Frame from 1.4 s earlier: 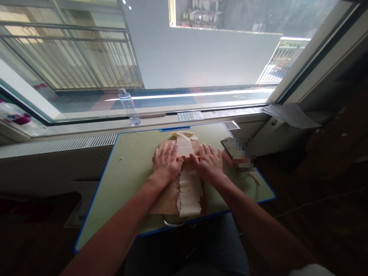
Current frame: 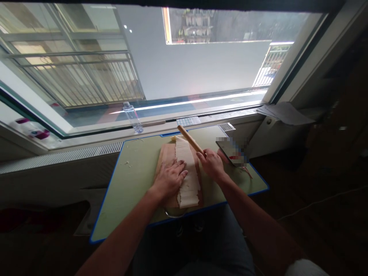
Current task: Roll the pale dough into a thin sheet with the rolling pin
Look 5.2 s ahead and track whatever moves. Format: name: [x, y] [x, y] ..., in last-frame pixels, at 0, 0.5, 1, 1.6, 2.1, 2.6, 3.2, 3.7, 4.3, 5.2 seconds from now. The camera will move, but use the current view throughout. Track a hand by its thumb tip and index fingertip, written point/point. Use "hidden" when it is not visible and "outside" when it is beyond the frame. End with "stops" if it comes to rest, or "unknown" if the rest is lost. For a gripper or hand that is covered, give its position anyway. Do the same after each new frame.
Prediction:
wooden rolling pin: [193, 143] [198, 140] [197, 141] [197, 140] [191, 144] [188, 160] [198, 160] [193, 153] [188, 152] [187, 147]
left hand: [186, 172]/[188, 164] [177, 149]/[176, 147] unknown
right hand: [198, 153]/[200, 155] [199, 148]/[199, 154] [199, 148]/[200, 154] [199, 149]/[200, 154] [193, 151]/[194, 158] [192, 173]/[194, 179] [196, 163]/[201, 170] [192, 153]/[194, 159] [187, 155]/[193, 160] [192, 156]/[195, 162]

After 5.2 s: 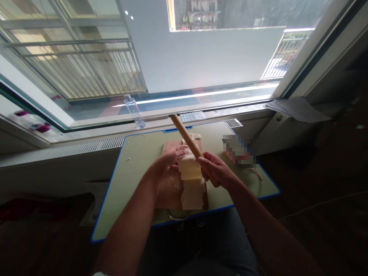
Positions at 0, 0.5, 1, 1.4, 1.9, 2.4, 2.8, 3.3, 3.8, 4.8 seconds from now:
wooden rolling pin: [192, 146] [197, 144] [209, 150] [201, 159] [199, 165] [195, 154] [187, 141] [181, 127] [182, 161] [186, 169]
long pale dough sheet: [193, 171] [194, 170] [194, 171] [193, 175] [189, 177] [185, 176] [184, 176] [187, 175] [185, 177] [187, 178]
right hand: [198, 157]/[200, 162] [194, 148]/[202, 153] [207, 159]/[212, 163] [200, 175]/[207, 173] [197, 181]/[206, 178] [190, 161]/[196, 159] [190, 153]/[192, 146] [187, 139]/[187, 134] [196, 171]/[200, 170] [193, 159]/[195, 150]

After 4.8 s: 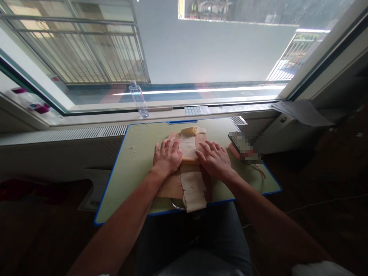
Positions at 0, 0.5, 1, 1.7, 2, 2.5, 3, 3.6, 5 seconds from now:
wooden rolling pin: [190, 162] [191, 153] [191, 161] [190, 152] [191, 159] [192, 151] [191, 147] [192, 159] [191, 148]
left hand: [180, 150]/[180, 140] [183, 138]/[181, 130] [181, 150]/[179, 139] [182, 135]/[179, 129] [181, 147]/[179, 140] [184, 137]/[181, 130] [185, 129]/[180, 124] [185, 152]/[181, 142] [183, 137]/[180, 130]
right hand: [198, 152]/[201, 143] [198, 138]/[202, 130] [202, 151]/[205, 140] [200, 136]/[204, 129] [201, 149]/[207, 140] [195, 137]/[203, 130] [195, 129]/[204, 124] [195, 155]/[201, 144] [193, 137]/[199, 130]

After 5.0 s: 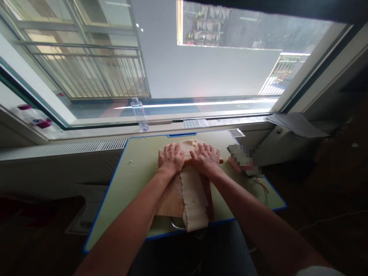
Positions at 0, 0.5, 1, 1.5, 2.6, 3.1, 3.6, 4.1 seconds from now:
wooden rolling pin: [191, 162] [191, 162] [191, 154] [191, 150] [192, 154] [192, 148] [193, 154] [193, 163]
left hand: [183, 150]/[179, 143] [183, 157]/[179, 149] [185, 141]/[180, 135] [186, 137]/[180, 131] [183, 143]/[179, 137] [186, 133]/[181, 128] [184, 143]/[180, 136] [185, 161]/[178, 152]
right hand: [192, 150]/[199, 143] [192, 153]/[198, 146] [192, 139]/[199, 135] [193, 135]/[201, 133] [193, 142]/[200, 138] [194, 133]/[200, 131] [196, 143]/[202, 138] [195, 157]/[202, 148]

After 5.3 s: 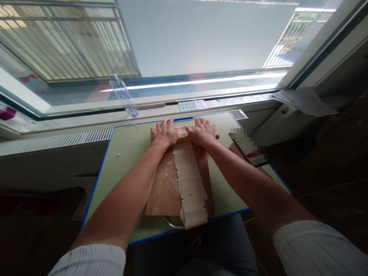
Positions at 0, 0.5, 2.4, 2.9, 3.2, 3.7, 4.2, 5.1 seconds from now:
wooden rolling pin: [186, 139] [188, 154] [194, 135] [203, 155] [206, 160] [186, 159] stops
long pale dough sheet: [188, 172] [188, 173] hidden [193, 180] [194, 179] [190, 176] stops
left hand: [178, 126]/[172, 119] [178, 155]/[173, 142] unknown
right hand: [189, 126]/[196, 119] [189, 156]/[197, 143] [196, 149]/[197, 150] [201, 161]/[203, 164] [202, 164]/[205, 168] [201, 172]/[201, 167] [192, 150]/[198, 140] [193, 146]/[199, 139]

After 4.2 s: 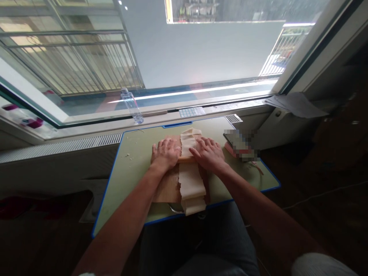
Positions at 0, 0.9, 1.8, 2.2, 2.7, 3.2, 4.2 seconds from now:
wooden rolling pin: [187, 160] [187, 158] [189, 154] [188, 146] [188, 146] [191, 155] [188, 144]
left hand: [178, 147]/[177, 140] [179, 144]/[177, 141] [181, 144]/[177, 138] [181, 131]/[176, 125] [181, 131]/[177, 126] [180, 148]/[176, 139] [181, 128]/[176, 124]
right hand: [191, 148]/[196, 140] [191, 145]/[197, 139] [198, 145]/[202, 139] [194, 132]/[200, 128] [197, 129]/[201, 126] [202, 146]/[205, 139] [197, 128]/[202, 126]

